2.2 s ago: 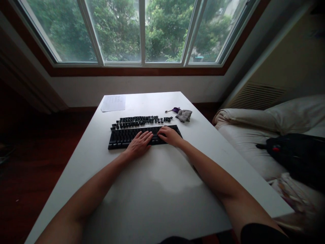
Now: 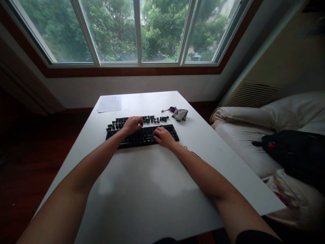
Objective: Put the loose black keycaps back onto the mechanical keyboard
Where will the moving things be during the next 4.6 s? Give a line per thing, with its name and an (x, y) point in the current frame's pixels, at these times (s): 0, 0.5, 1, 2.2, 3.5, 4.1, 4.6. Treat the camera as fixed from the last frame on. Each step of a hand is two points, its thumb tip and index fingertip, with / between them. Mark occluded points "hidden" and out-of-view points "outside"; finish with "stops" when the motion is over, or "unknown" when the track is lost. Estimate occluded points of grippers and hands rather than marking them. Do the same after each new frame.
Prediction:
black keycap: (141, 125) (143, 131) (143, 135) hidden hidden hidden hidden
left hand: (141, 126)/(143, 123) (141, 134)/(144, 132) (142, 136)/(144, 135) (147, 147)/(147, 136) (139, 146)/(137, 138) (139, 146)/(138, 138) (139, 143)/(138, 137)
right hand: (155, 137)/(154, 136) (155, 137)/(154, 136) (155, 137)/(153, 136) (154, 137)/(154, 136) (147, 145)/(144, 135) (142, 146)/(140, 138) (142, 145)/(140, 138)

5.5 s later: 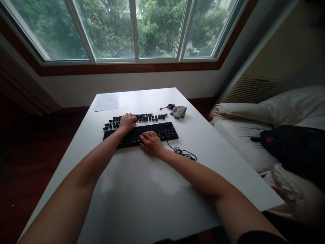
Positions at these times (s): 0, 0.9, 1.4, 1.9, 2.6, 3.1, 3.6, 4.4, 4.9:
black keycap: (135, 120) (136, 130) (138, 135) (138, 136) hidden hidden hidden hidden hidden
black keycap: hidden hidden hidden hidden hidden hidden (128, 121) (130, 134) (130, 136)
left hand: (135, 123)/(136, 122) (135, 131)/(136, 130) (137, 136)/(138, 135) (137, 136)/(137, 136) (138, 145)/(139, 135) (133, 145)/(135, 135) (131, 145)/(130, 135) (127, 146)/(127, 137) (127, 146)/(127, 136)
right hand: (141, 144)/(139, 138) (142, 143)/(141, 136) (142, 143)/(140, 136) (142, 143)/(140, 136) (142, 136)/(140, 132) (132, 124)/(131, 121) (130, 124)/(129, 122) (131, 136)/(131, 135) (131, 136)/(131, 135)

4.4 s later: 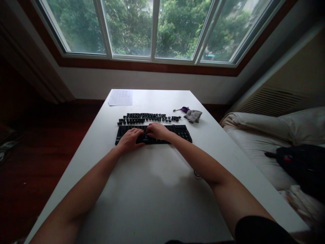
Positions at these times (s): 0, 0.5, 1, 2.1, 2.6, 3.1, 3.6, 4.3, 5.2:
black keycap: hidden hidden hidden (143, 120) (144, 120) (146, 129) (145, 131) stops
left hand: (144, 144)/(145, 135) (143, 144)/(145, 134) (143, 140)/(143, 133) (130, 129)/(130, 130) (132, 130)/(131, 130) (141, 143)/(141, 131) (141, 141)/(140, 130) stops
right hand: (148, 134)/(148, 133) (148, 135)/(148, 134) (142, 124)/(149, 127) (144, 123)/(143, 120) (144, 122)/(144, 120) (148, 130)/(147, 129) stops

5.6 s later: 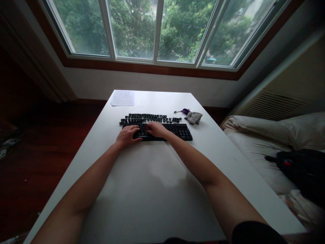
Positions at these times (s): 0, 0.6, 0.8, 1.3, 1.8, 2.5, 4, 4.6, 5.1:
black keycap: hidden hidden hidden hidden hidden (141, 120) (141, 128) hidden hidden
left hand: (141, 139)/(141, 130) (141, 139)/(141, 130) (141, 139)/(140, 130) (141, 139)/(141, 130) (141, 138)/(140, 130) (140, 139)/(140, 131) (139, 138)/(140, 131) (139, 135)/(139, 131) (128, 127)/(128, 126)
right hand: (148, 132)/(148, 131) (147, 132)/(147, 130) (147, 121)/(150, 124) (140, 122)/(145, 125) (145, 121)/(145, 119) (142, 122)/(142, 121) (146, 131)/(144, 132) (136, 122)/(142, 124) (139, 118)/(143, 122)

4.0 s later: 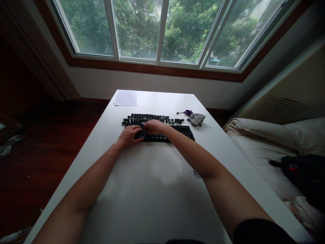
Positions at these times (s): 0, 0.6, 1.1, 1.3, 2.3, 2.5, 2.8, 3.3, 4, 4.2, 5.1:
black keycap: hidden hidden hidden hidden (139, 119) (139, 119) (140, 120) (142, 128) (141, 131) (142, 132) hidden
left hand: (142, 139)/(143, 131) (142, 135)/(142, 131) (131, 127)/(131, 126) (130, 129)/(132, 126) stops
right hand: (149, 132)/(147, 132) (140, 122)/(146, 124) (143, 119)/(146, 122) (144, 120)/(144, 121) (143, 123)/(138, 122) (143, 122)/(139, 122) (144, 122)/(140, 122) (144, 132)/(142, 130) (144, 132)/(142, 131) (143, 133)/(142, 132) (133, 124)/(139, 128)

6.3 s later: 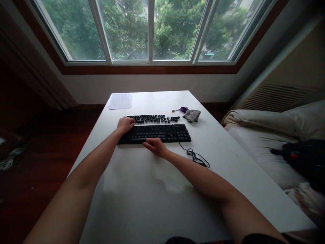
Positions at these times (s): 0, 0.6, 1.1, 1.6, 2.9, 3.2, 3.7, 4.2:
black keycap: (134, 123) (136, 126) (135, 131) (135, 132) hidden hidden hidden hidden
left hand: (134, 124)/(135, 123) (135, 127)/(136, 127) (135, 132)/(137, 130) (134, 133)/(136, 131) (135, 130)/(135, 128) (135, 130)/(135, 125) (135, 131)/(136, 126) (128, 125)/(131, 124)

